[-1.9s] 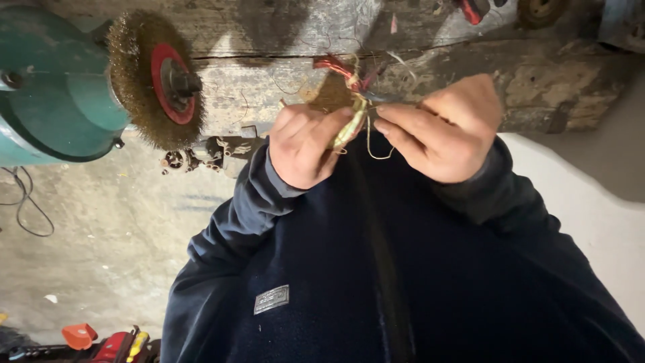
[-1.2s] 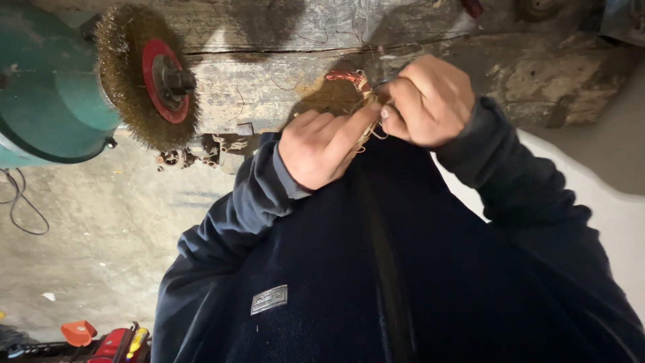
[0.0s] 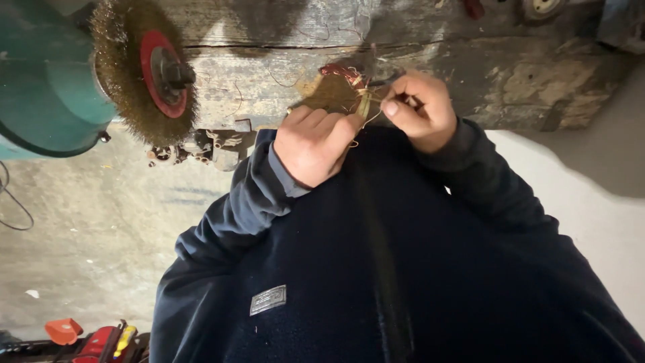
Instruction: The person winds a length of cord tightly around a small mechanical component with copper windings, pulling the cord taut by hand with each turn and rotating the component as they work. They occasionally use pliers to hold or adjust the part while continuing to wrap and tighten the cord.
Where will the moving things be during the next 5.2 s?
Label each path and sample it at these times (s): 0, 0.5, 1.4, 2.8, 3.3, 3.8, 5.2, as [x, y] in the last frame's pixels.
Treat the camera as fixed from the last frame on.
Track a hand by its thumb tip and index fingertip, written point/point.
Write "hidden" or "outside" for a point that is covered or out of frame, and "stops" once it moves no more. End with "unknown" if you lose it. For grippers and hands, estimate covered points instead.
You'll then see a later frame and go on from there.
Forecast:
copper winding bundle with lead wires: [361, 99] [370, 103] [353, 101] [331, 104] [378, 181] [361, 135] [303, 88]
thin beige cord: [377, 113] [390, 107] [419, 120] hidden hidden hidden [371, 105]
left hand: [350, 134]/[358, 120] [353, 143]/[362, 127] [337, 141]/[351, 122] [330, 126]/[329, 86] [358, 209]/[377, 166] [332, 166]/[366, 122] [299, 116]/[298, 72]
right hand: [388, 100]/[395, 100] [396, 113]/[400, 109] [495, 148]/[493, 157] unknown

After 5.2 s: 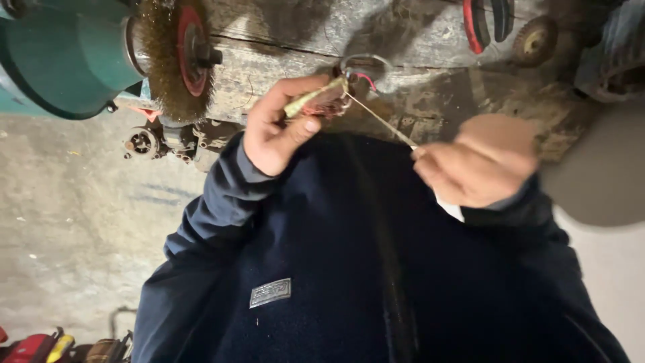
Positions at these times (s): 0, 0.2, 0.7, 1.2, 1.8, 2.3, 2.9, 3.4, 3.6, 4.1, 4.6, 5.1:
copper winding bundle with lead wires: [326, 99] [355, 108] [372, 149] [363, 153] [372, 162] [371, 162] [382, 153] [386, 146] [380, 138] [359, 142] [373, 152] [364, 164]
thin beige cord: [388, 125] [404, 132] [372, 126] [341, 120] [345, 104] [348, 105] [357, 109] [368, 115] [360, 114] [346, 110] [358, 121] [385, 67]
left hand: [319, 124]/[324, 84] [349, 136]/[350, 99] [370, 160]/[377, 138] [340, 167]/[369, 146] [358, 189]/[375, 145] [358, 190]/[374, 149] [374, 172]/[385, 149] [370, 156]/[393, 141] [364, 153]/[387, 137] [357, 161]/[352, 138] [356, 179]/[346, 117] [347, 161]/[340, 137]
right hand: [413, 159]/[423, 153] [436, 170]/[450, 155] [311, 110]/[335, 90] [450, 88]/[440, 69] [408, 178]/[408, 151] [396, 167]/[401, 155] [392, 167]/[403, 159] [390, 155]/[401, 135] [386, 142]/[393, 133] [418, 151]/[427, 146] [399, 151]/[416, 103] [371, 184]/[372, 149]

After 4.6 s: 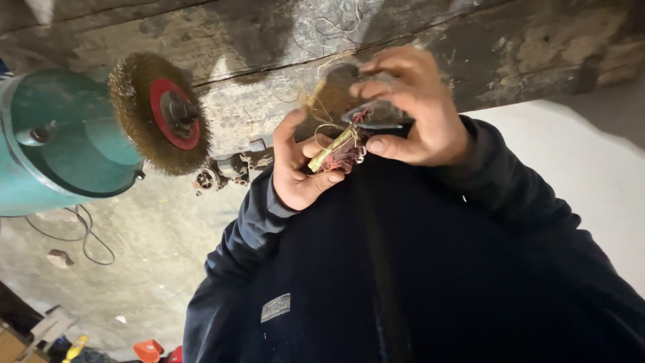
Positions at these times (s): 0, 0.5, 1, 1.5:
copper winding bundle with lead wires: [343, 148] [341, 161] [346, 169] [353, 162]
thin beige cord: [321, 121] [319, 62] [308, 74] [323, 105]
left hand: [339, 178]/[307, 122] [316, 167]/[304, 145] [339, 155]/[335, 139] [340, 181]/[336, 164]
right hand: [365, 139]/[364, 85] [361, 176]/[351, 141] [357, 189]/[355, 158] [354, 182]/[345, 149]

